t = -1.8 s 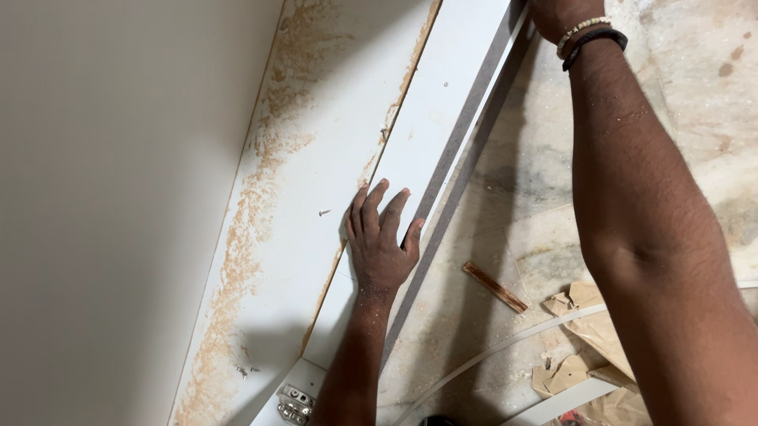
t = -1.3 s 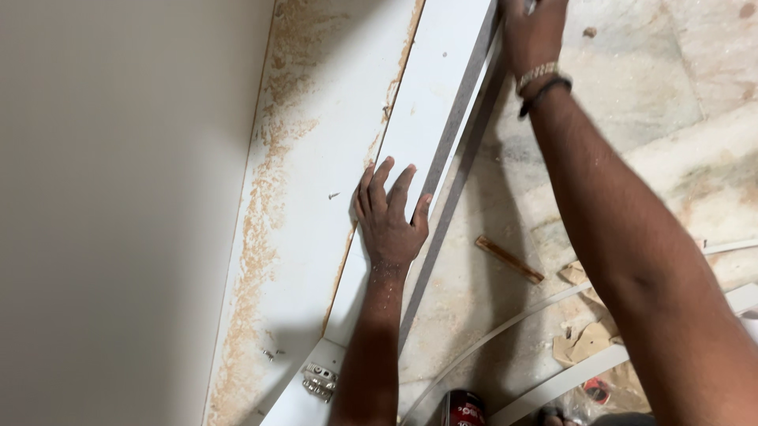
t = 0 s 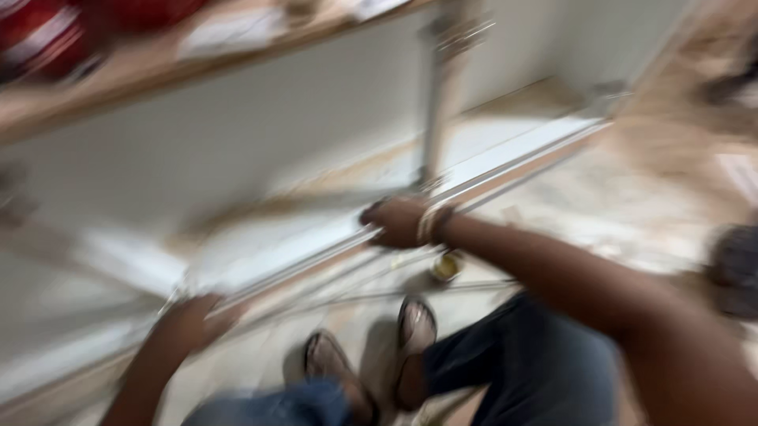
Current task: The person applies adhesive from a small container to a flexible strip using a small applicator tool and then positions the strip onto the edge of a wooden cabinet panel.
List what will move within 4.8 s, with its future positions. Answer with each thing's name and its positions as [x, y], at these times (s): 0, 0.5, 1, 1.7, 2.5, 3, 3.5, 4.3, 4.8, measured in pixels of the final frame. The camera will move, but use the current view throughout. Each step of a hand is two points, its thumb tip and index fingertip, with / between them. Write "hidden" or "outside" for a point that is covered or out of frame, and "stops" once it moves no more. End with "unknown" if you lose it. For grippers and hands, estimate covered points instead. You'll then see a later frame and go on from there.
long grey edge-banding strip: [326, 252] [221, 309] [221, 309] [150, 334] [158, 345] [177, 340] [187, 353] [288, 292] [314, 284]
left hand: [238, 312]/[223, 299] [260, 357]/[248, 349] outside [130, 408]/[104, 412] [22, 404]/outside unknown
right hand: [373, 243]/[368, 223] [327, 308]/[316, 290] [270, 322]/[262, 305] [150, 336]/[123, 311] [175, 332]/[147, 311] [179, 334]/[147, 310] [167, 350]/[157, 315] [271, 288]/[280, 269] [317, 251]/[346, 249]

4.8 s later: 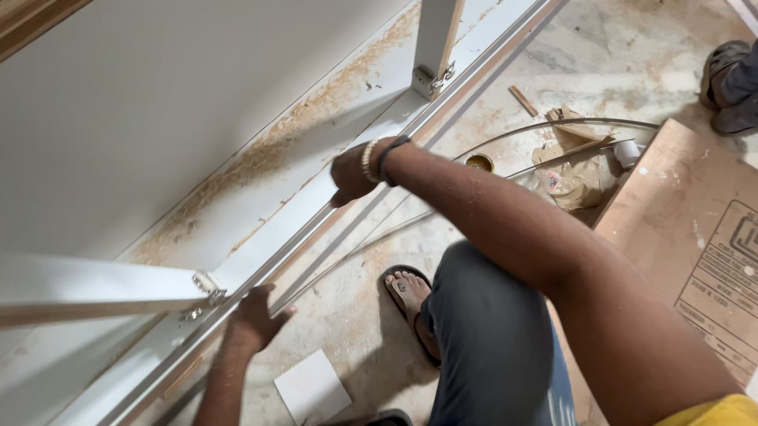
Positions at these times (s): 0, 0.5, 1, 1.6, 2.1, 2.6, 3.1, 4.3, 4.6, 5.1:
long grey edge-banding strip: [310, 231] [379, 186] [365, 204] [308, 239] [308, 239] [293, 262] [284, 269] [320, 258] [322, 256] [313, 257]
left hand: [296, 307]/[269, 285] [369, 242]/[353, 209] [366, 243]/[351, 211] outside/[174, 414] [237, 375]/[203, 364] [229, 366]/[190, 352] [197, 364]/[143, 390] [182, 404]/outside [178, 390]/outside [177, 390]/outside
right hand: [333, 205]/[360, 193] [436, 145]/[439, 126] [434, 147]/[430, 118] [426, 88]/[425, 84] [322, 294]/[300, 281] [282, 315]/[253, 290] [293, 316]/[257, 286] [280, 338]/[245, 310] [282, 335]/[246, 309] [282, 330]/[245, 309]

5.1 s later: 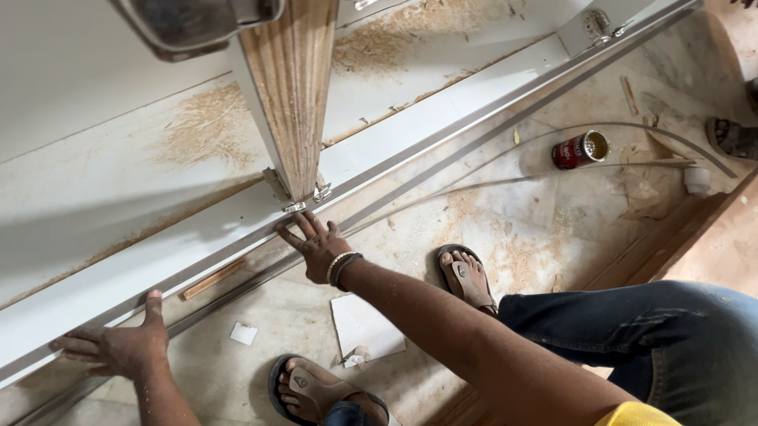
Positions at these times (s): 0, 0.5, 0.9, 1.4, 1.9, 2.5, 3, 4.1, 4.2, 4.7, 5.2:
long grey edge-banding strip: [338, 189] [286, 213] [268, 200] [264, 190] [282, 192] [451, 110] stops
left hand: [160, 297]/[61, 332] [172, 280]/[87, 327] [110, 296]/[56, 325] [53, 314]/outside [37, 328]/outside [250, 361]/[300, 292] outside/[690, 184] [450, 170]/[435, 193] [451, 191]/[433, 219] outside/[734, 249] outside
right hand: [315, 260]/[277, 225] [320, 253]/[298, 218] [344, 227]/[308, 189] [366, 209]/[343, 172] [368, 221]/[336, 175] outside/[188, 365] [613, 139]/[498, 101] [504, 168]/[468, 151] [504, 201]/[469, 175] outside outside

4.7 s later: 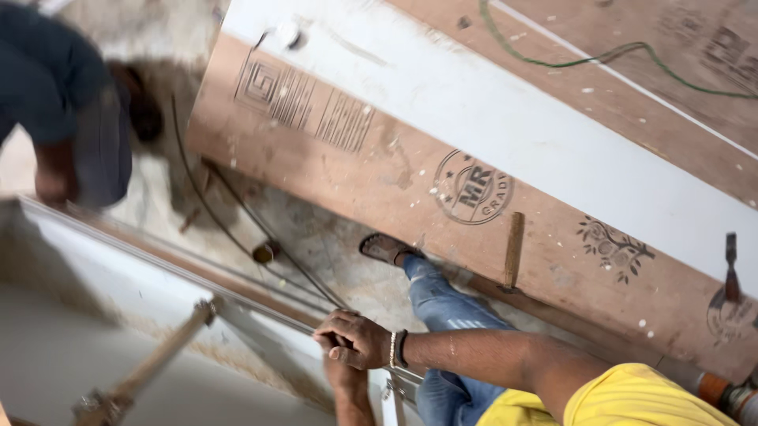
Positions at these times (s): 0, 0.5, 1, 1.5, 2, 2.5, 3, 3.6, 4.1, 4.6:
left hand: [314, 336]/[337, 313] [358, 261]/[363, 265] [408, 257]/[415, 261] [571, 121]/[565, 139] outside outside outside/[652, 6] outside outside outside
right hand: [329, 356]/[318, 333] [383, 264]/[370, 248] [452, 258]/[437, 243] [671, 140]/[634, 131] outside outside outside outside outside outside

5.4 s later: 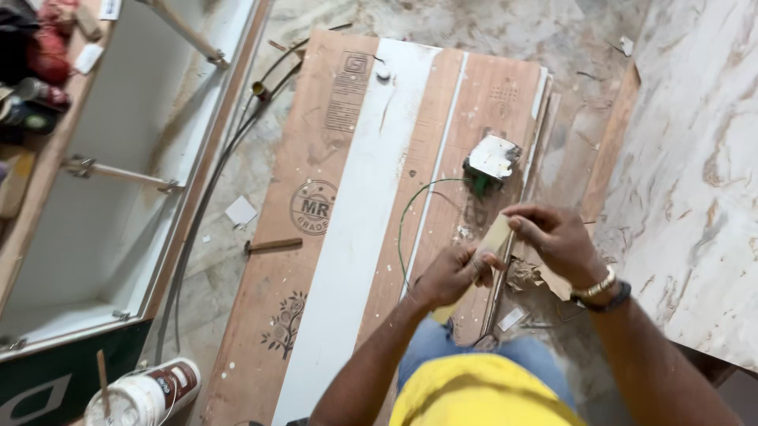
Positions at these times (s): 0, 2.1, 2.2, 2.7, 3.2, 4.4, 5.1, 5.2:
small white laminate applicator strip: [483, 254] hidden [489, 134] [497, 128] [497, 128] [443, 90] [290, 64] [278, 63]
green power saw with white base plate: [490, 162] [480, 250] [479, 252] [480, 252] [480, 251] [491, 146] stops
right hand: [514, 216]/[508, 206] [449, 252]/[457, 252] [448, 255]/[456, 255] [448, 256]/[457, 256] [448, 257]/[458, 257] [450, 173]/[444, 177] [340, 80]/[339, 83] [325, 78]/[326, 81]

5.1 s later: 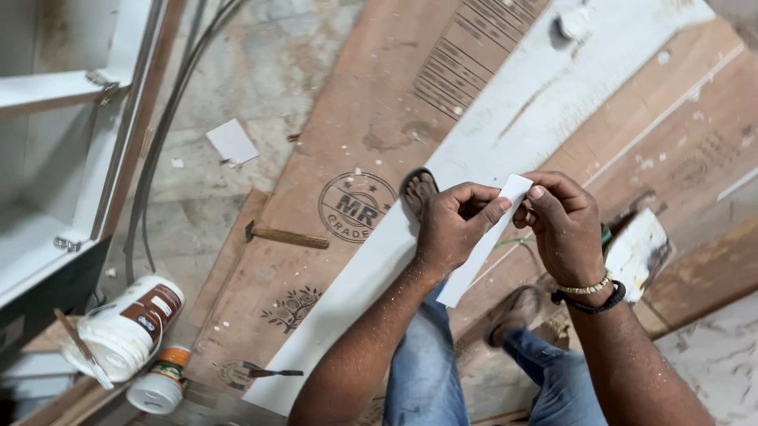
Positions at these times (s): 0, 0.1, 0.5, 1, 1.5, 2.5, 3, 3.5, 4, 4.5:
small white laminate applicator strip: [483, 240] [470, 232] [459, 139] outside outside outside outside outside outside hidden
left hand: [506, 206]/[501, 201] [489, 202]/[483, 198] [423, 186]/[419, 187] [491, 12]/[475, 29] outside outside outside unknown
right hand: [534, 191]/[524, 183] [507, 179]/[502, 175] [506, 76]/[499, 80] outside outside outside outside outside outside outside

